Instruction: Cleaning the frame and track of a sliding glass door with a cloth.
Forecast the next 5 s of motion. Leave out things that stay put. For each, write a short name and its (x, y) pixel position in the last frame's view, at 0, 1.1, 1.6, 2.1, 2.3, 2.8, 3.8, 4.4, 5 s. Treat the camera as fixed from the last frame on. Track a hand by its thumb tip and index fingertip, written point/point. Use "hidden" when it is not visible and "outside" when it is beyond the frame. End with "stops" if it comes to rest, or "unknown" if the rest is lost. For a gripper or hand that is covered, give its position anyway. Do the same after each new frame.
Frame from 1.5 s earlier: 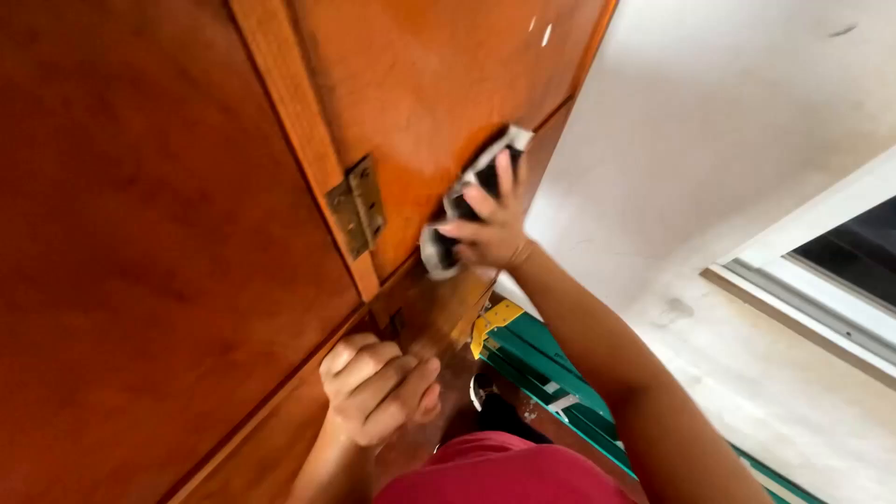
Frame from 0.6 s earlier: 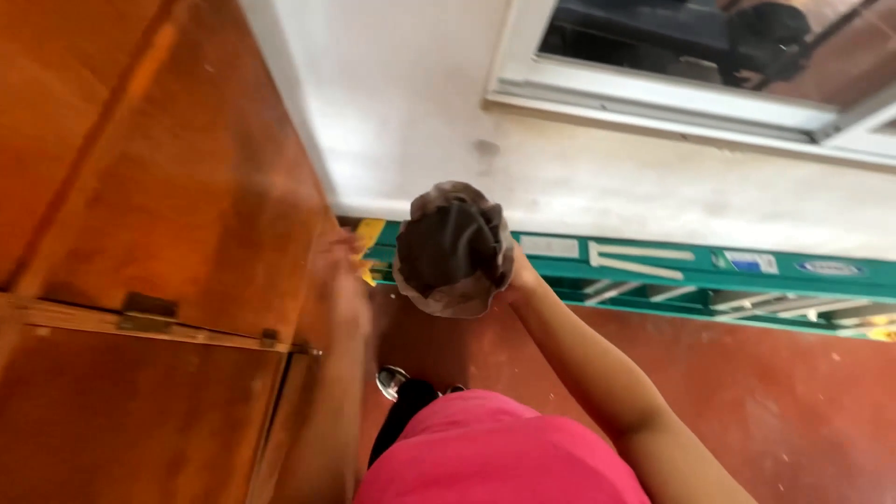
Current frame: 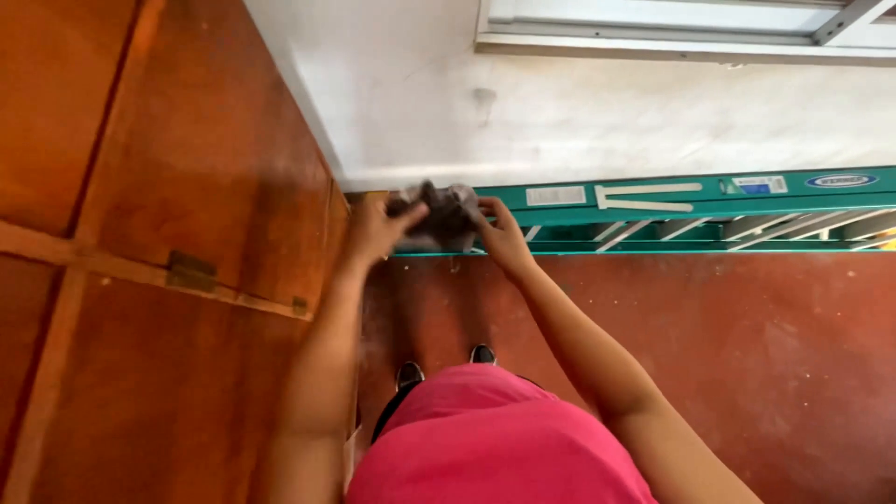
dark gray cleaning cloth: (440, 218) (332, 182) (337, 159) (408, 314) (460, 262) (438, 124) (599, 144) (724, 167) (637, 187)
left hand: (427, 210)/(413, 217) (351, 221)/(343, 204) (361, 197)/(351, 176) (406, 306)/(396, 302) (457, 269)/(447, 266) (461, 169)/(452, 157) (584, 174)/(621, 125) (704, 196)/(742, 178) (625, 214)/(640, 189)
right hand: (470, 210)/(471, 202) (416, 279)/(412, 273) (414, 278)/(409, 273) (455, 272)/(449, 266) (500, 259)/(493, 253) (558, 259)/(547, 253) (619, 287)/(606, 281) (671, 300)/(663, 291) (611, 246)/(609, 176)

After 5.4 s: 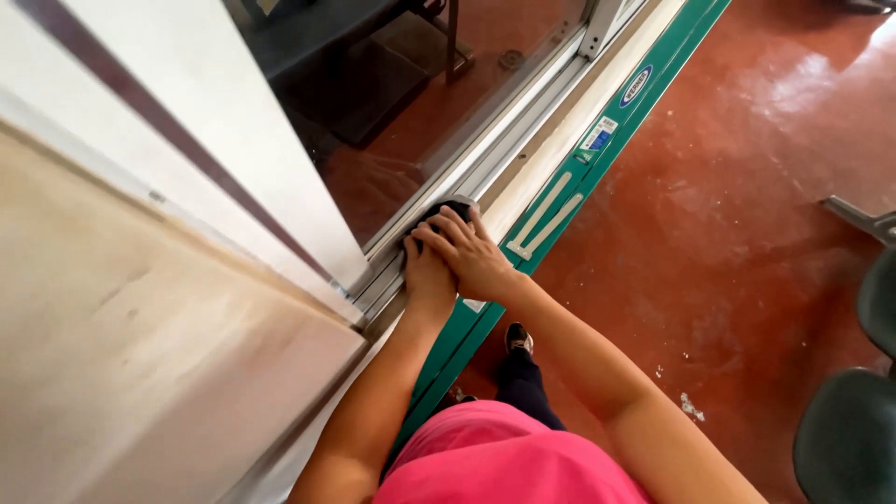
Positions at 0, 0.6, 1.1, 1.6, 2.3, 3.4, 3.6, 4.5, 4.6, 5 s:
dark gray cleaning cloth: (442, 224) (453, 216) (459, 216) (456, 211) (458, 207) (500, 173) (472, 203) (494, 171) (483, 197) (517, 157)
left hand: (443, 258)/(445, 237) (450, 252)/(454, 227) (450, 253)/(454, 231) (455, 255)/(459, 232) (463, 255)/(465, 229) (473, 251)/(475, 235) (482, 259)/(486, 268) (483, 251)/(491, 264) (485, 248)/(494, 262) (492, 256)/(492, 264)
right hand: (462, 271)/(416, 227) (476, 269)/(426, 221) (474, 263)/(431, 221) (475, 263)/(430, 215) (469, 254)/(425, 208) (469, 187)/(492, 165) (449, 222)/(461, 199) (492, 195)/(487, 170) (479, 212)/(477, 195) (526, 170)/(511, 154)

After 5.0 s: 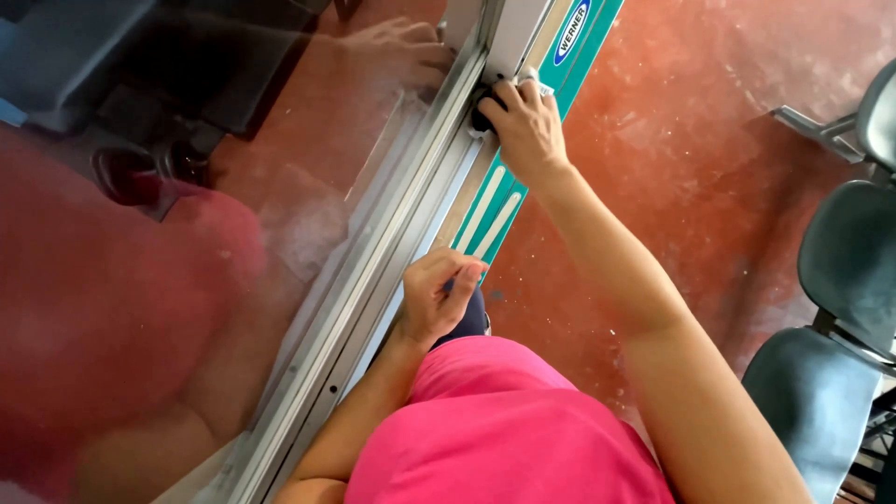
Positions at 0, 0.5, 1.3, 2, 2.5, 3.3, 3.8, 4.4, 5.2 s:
dark gray cleaning cloth: (496, 106) (493, 119) (482, 140) (483, 138) (470, 173) (462, 197) (455, 205) (457, 188) (500, 123)
left hand: (480, 268)/(481, 274) (465, 261)/(481, 269) (464, 260)/(483, 268) (466, 257)/(485, 269) (484, 267)/(494, 275) (478, 238)/(462, 199) (479, 236)/(458, 199) (476, 235)/(463, 203) (479, 243)/(483, 225)
right hand: (507, 122)/(487, 104) (493, 133)/(489, 102) (481, 155)/(470, 150) (465, 153)/(466, 146) (473, 185)/(449, 174) (459, 253)/(440, 201) (431, 266)/(422, 224) (436, 245)/(428, 202) (477, 172)/(477, 137)

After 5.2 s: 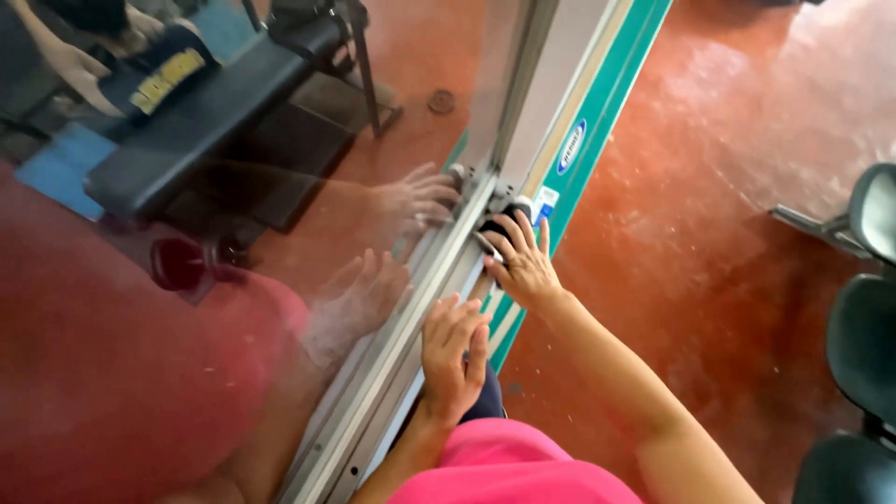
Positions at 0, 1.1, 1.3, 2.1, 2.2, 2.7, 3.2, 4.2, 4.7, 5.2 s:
dark gray cleaning cloth: (501, 227) (506, 230) (494, 259) (480, 260) (497, 230) (474, 281) (475, 268) (480, 267) (372, 411) outside
left hand: (487, 331)/(490, 315) (485, 329)/(493, 318) (486, 329)/(494, 316) (492, 336)/(497, 318) (493, 337)/(499, 321) (493, 336)/(499, 322) (493, 334)/(500, 321) (488, 338)/(491, 329) (406, 434)/(400, 416) outside/(312, 486)
right hand: (483, 268)/(482, 238) (473, 276)/(476, 245) (459, 306)/(461, 278) (457, 306)/(449, 278) (469, 274)/(464, 246) (456, 330)/(444, 308) (455, 310)/(442, 291) (460, 321)/(449, 292) (412, 420)/(388, 407) outside

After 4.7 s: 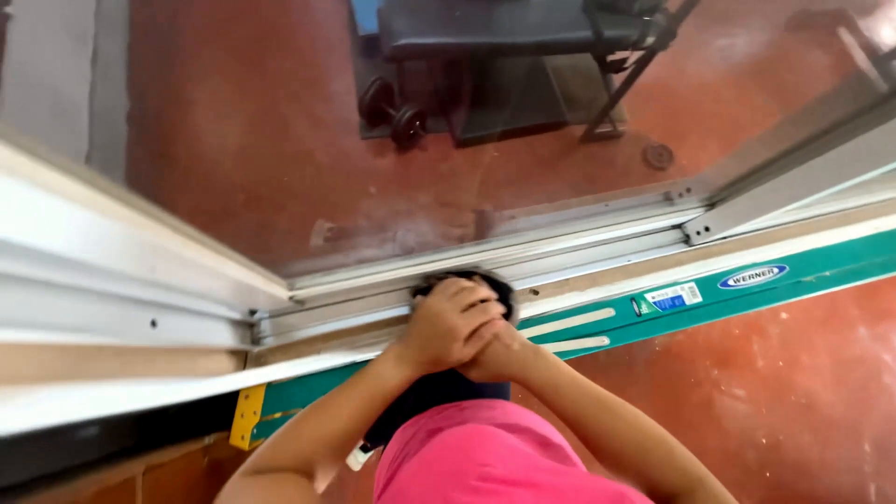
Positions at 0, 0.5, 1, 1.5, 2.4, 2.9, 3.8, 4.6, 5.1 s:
dark gray cleaning cloth: (465, 294) (405, 335) (414, 311) (530, 271) (473, 279) (591, 238) (621, 238) (613, 236) (620, 224)
left hand: (505, 322)/(504, 307) (403, 336)/(406, 305) (424, 326)/(412, 285) (549, 296)/(549, 261) (483, 317)/(482, 266) (596, 276)/(607, 258) (607, 315)/(618, 304) (620, 289)/(625, 276) (586, 291)/(602, 256)
right hand: (473, 330)/(463, 306) (419, 344)/(399, 328) (435, 332)/(414, 291) (557, 285)/(554, 260) (499, 293)/(490, 269) (568, 279)/(596, 226) (579, 259)/(601, 228) (561, 250)/(573, 227) (570, 239)/(585, 219)

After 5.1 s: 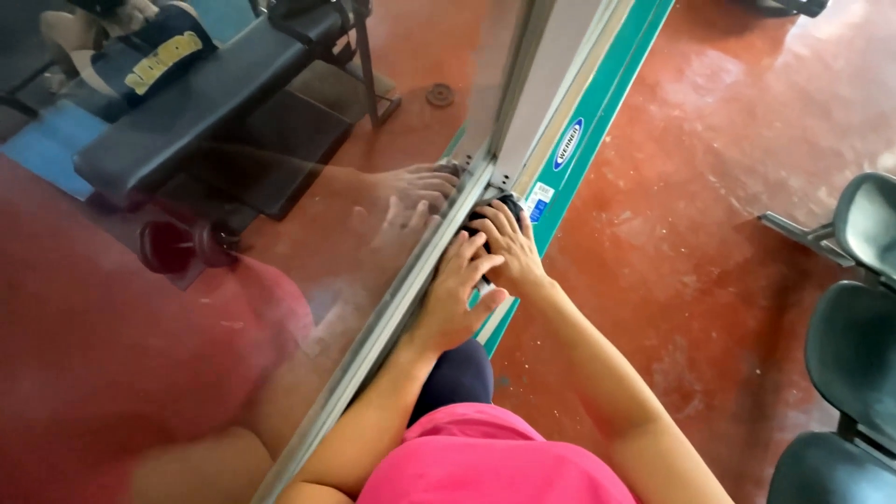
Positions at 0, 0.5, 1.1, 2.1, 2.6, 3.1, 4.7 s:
dark gray cleaning cloth: (497, 214) (493, 226) (499, 215) (496, 233) (502, 221) (486, 239) (498, 210)
left hand: (506, 294)/(500, 258) (506, 280)/(499, 245) (508, 279)/(502, 246) (373, 204)/(396, 191) (504, 284)/(504, 255) (478, 278)/(491, 242) (474, 275)/(491, 251)
right hand: (469, 250)/(470, 227) (462, 273)/(461, 235) (466, 259)/(466, 220) (456, 282)/(461, 243) (467, 262)/(470, 232) (444, 286)/(452, 255) (467, 247)/(469, 224)

